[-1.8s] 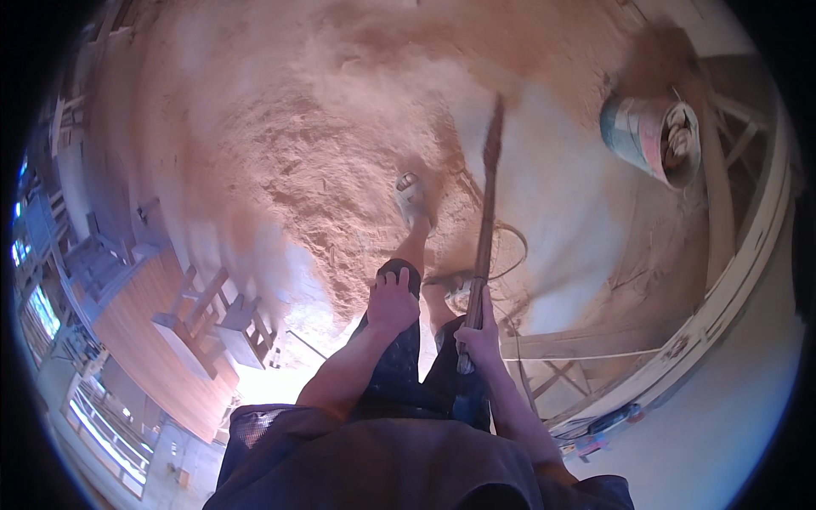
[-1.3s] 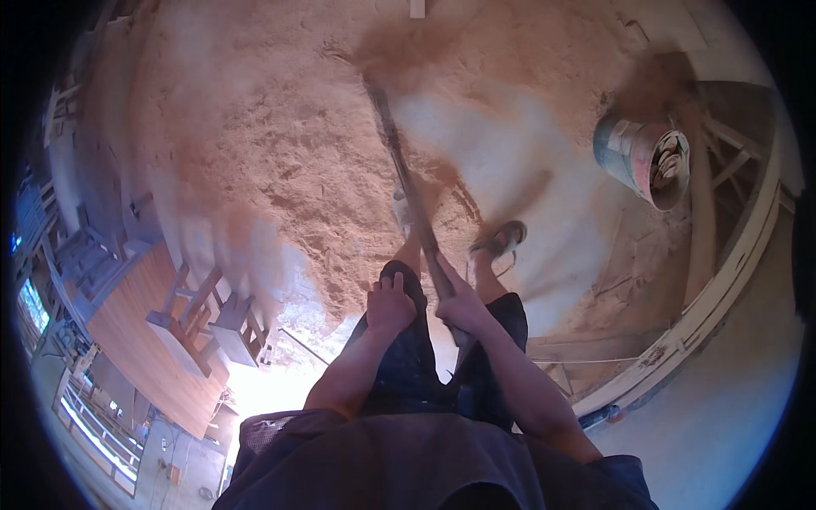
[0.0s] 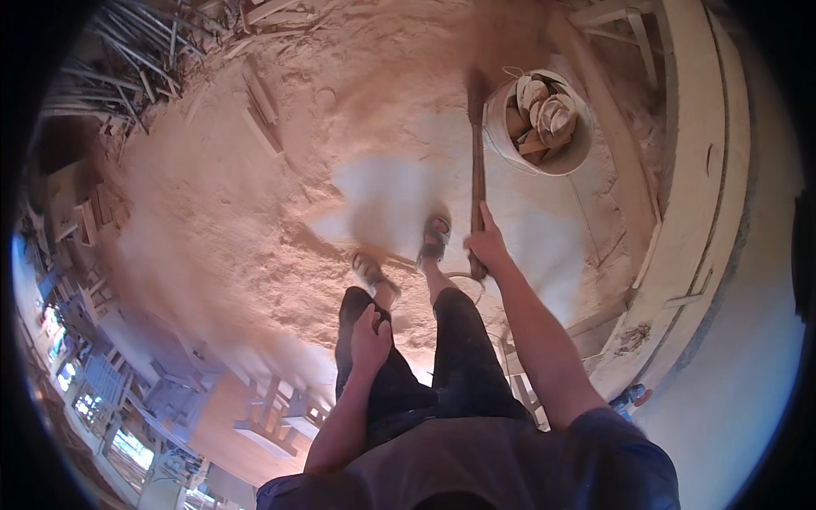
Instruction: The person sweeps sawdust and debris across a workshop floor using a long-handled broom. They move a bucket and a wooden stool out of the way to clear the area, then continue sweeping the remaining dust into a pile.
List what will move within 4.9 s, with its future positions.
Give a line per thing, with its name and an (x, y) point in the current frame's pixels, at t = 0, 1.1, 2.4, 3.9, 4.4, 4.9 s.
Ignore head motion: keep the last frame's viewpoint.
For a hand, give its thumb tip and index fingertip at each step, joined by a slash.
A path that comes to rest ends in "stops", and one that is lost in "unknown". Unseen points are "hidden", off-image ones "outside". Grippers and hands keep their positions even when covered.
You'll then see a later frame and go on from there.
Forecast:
long-handled straw broom: (478, 172) (451, 58) (547, 66) (488, 166) (533, 151) (515, 136)
green and red bucket of round scraps: (535, 122) (535, 122) (535, 122) (341, 214) (364, 220) (362, 209)
left hand: (385, 323)/(372, 307) (426, 278)/(400, 255) (485, 203)/(472, 191) (341, 266)/(331, 263) (368, 274)/(365, 264) (370, 261)/(365, 252)
right hand: (466, 246)/(479, 202) (456, 115)/(459, 83) (586, 155)/(577, 116) (505, 276)/(517, 234) (546, 238)/(555, 195) (532, 221)/(538, 178)

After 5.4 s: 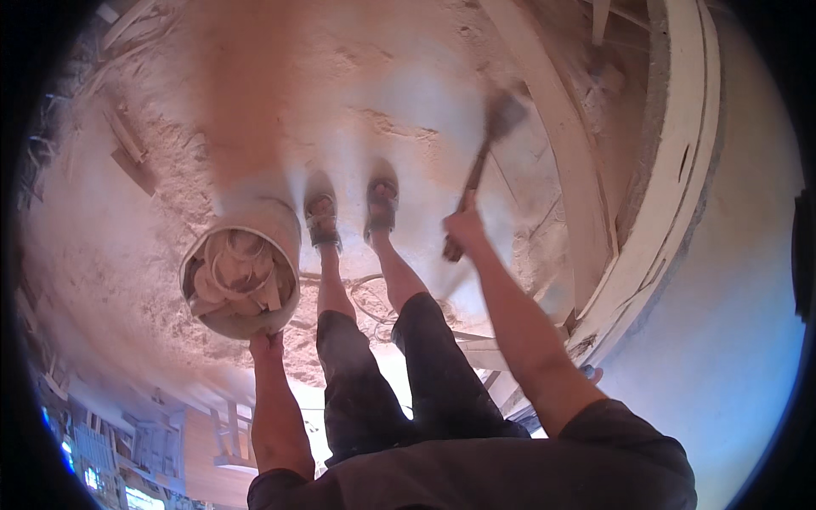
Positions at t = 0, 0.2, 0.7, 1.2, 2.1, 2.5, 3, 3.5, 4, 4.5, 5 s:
long-handled straw broom: (477, 172) (423, 164) (443, 139) (319, 158) (398, 212) (472, 261) (411, 215) (304, 211) (423, 206) (438, 275) (459, 311)
green and red bucket of round scraps: (245, 270) (245, 284) (250, 280) (250, 280) (250, 280) (250, 280) (250, 280) (256, 276) (227, 255) (372, 109) (437, 134)
left hand: (261, 319)/(257, 310) (268, 340)/(264, 334) (326, 352)/(304, 336) (362, 362)/(331, 343) (358, 362)/(329, 344) (359, 364)/(331, 347) (284, 341)/(289, 335) (286, 319)/(289, 312) (285, 298)/(274, 301) (355, 184)/(343, 180) (333, 293)/(323, 284)
right hand: (450, 226)/(468, 201) (442, 270)/(446, 215) (446, 230)/(456, 179) (355, 259)/(349, 202) (420, 329)/(425, 280) (439, 314)/(452, 293) (427, 320)/(433, 265) (377, 294)/(356, 237) (455, 313)/(458, 262) (449, 361)/(455, 313) (477, 387)/(472, 333)

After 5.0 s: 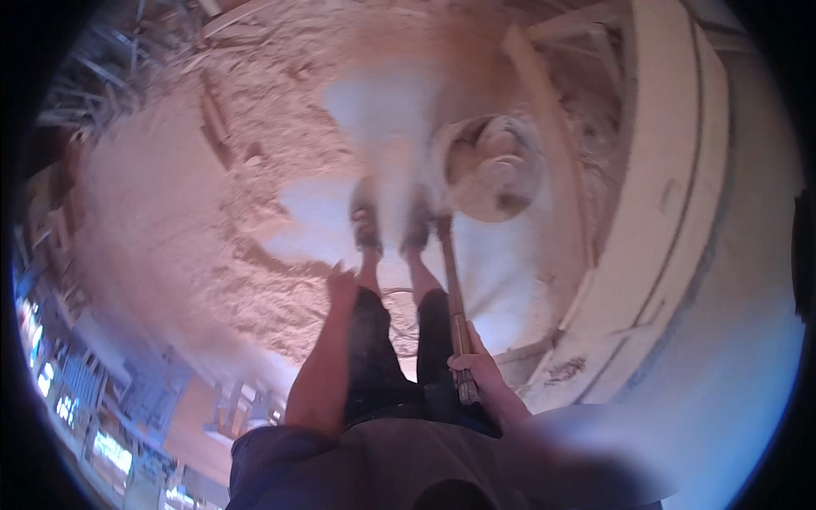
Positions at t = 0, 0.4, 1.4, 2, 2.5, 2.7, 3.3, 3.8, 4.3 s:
long-handled straw broom: (455, 300) (363, 229) (338, 74) (315, 136) (276, 267) (314, 315) (399, 367) (438, 390) (431, 507)
black power cord: (399, 306) (399, 306) (399, 306) (399, 306) (399, 306) (399, 306) (399, 306) (411, 338) (474, 462)
left hand: (361, 275)/(355, 266) (341, 337)/(336, 327) (375, 361)/(372, 348) (410, 360)/(409, 352) (468, 385)/(460, 380) (480, 412)/(468, 417) (507, 413)/(505, 431) (497, 412)/(499, 426) (493, 416)/(495, 424)
right hand: (455, 369)/(464, 326) (419, 359)/(423, 295) (377, 135)/(373, 92) (372, 184)/(366, 167) (334, 275)/(306, 246) (377, 322)/(338, 296) (395, 356)/(386, 350) (439, 386)/(428, 375) (425, 498)/(422, 506)

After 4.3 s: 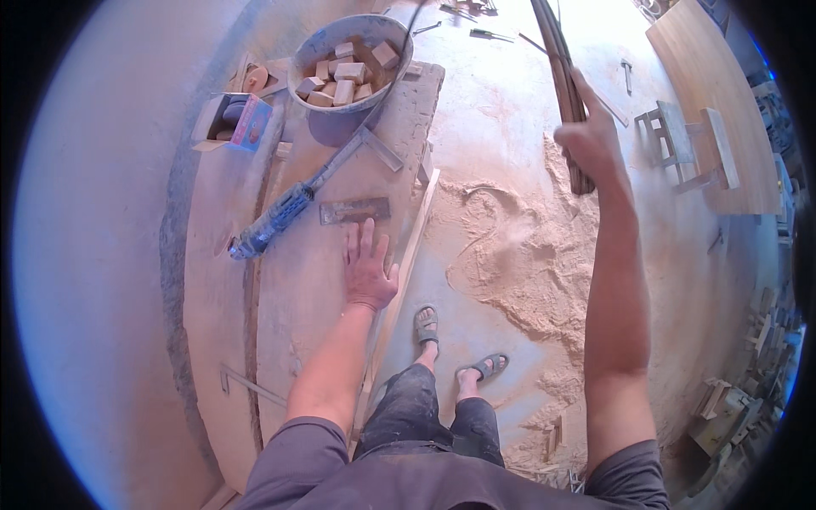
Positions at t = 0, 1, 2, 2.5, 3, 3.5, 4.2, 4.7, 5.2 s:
long-handled straw broom: (561, 70) (496, 258) (404, 286) (430, 310) (544, 334) (466, 332) (544, 364) (561, 313) (553, 258)
black power cord: (414, 23) (452, 105) stops
left hand: (395, 267)/(388, 237) (392, 267)/(386, 235) (385, 261)/(380, 228) (383, 262)/(376, 231) (382, 258)/(376, 229) (378, 252)/(371, 222) (373, 254)/(367, 223) (375, 256)/(369, 226) (377, 264)/(373, 233)
right hand: (569, 140)/(579, 80) (493, 295)/(498, 279) (408, 297)/(409, 287) (430, 367)/(437, 345) (526, 383)/(538, 372) (466, 389)/(475, 370) (525, 406)/(536, 392) (554, 355)/(562, 352) (539, 308)/(547, 298)

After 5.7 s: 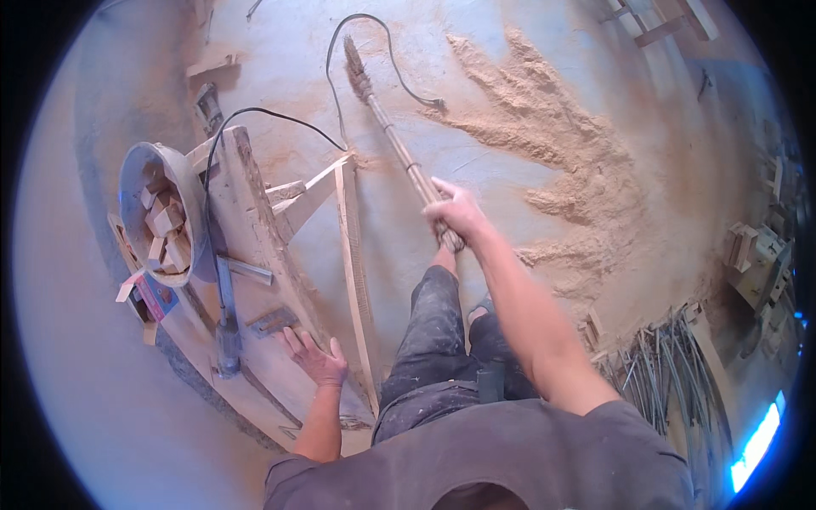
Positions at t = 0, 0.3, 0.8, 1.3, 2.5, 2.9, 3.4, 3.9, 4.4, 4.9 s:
long-handled straw broom: (398, 147) (474, 185) (538, 168) (479, 88) (632, 217) (554, 131) (616, 210) (549, 23) (645, 166) (660, 155)
left hand: (331, 342)/(303, 329) (332, 343)/(304, 329) (328, 342)/(298, 330) (412, 314)/(379, 287) (490, 281)/(479, 252) (465, 248)/(459, 222) (411, 228)/(403, 204) (432, 217)/(416, 198) (533, 136)/(509, 115) (567, 92)/(551, 75)
right hand: (431, 214)/(433, 186) (506, 242)/(510, 230) (541, 240)/(550, 218) (501, 153)/(498, 128) (618, 253)/(614, 246) (548, 188)/(543, 175) (599, 244)/(598, 238) (543, 44)/(536, 47) (643, 199)/(638, 201) (657, 183)/(646, 181)

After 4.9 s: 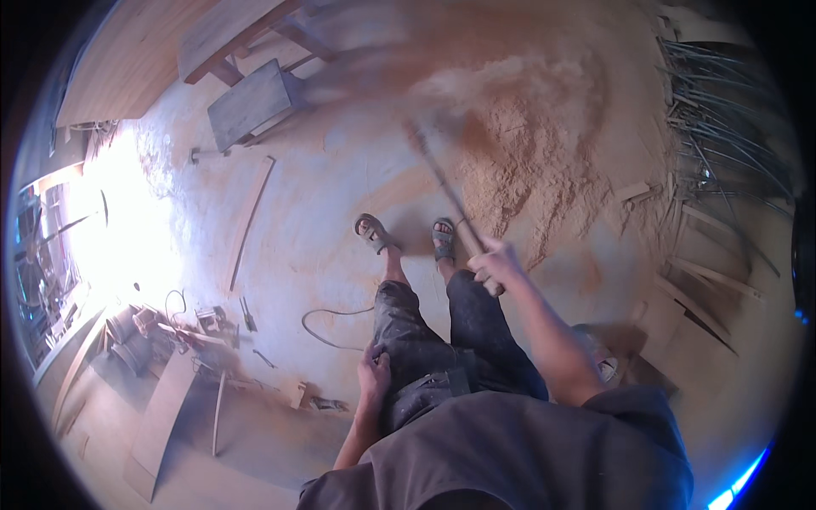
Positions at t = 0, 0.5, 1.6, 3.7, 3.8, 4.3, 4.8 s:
long-handled straw broom: (455, 207) (503, 173) (533, 73) outside outside outside outside
left hand: (384, 354)/(371, 340) (323, 330)/(316, 318) (358, 175)/(347, 167) (316, 36)/(307, 44) (315, 34)/(306, 43) outside unknown
right hand: (476, 262)/(478, 238) (505, 238)/(511, 233) (517, 117)/(522, 111) outside outside outside outside

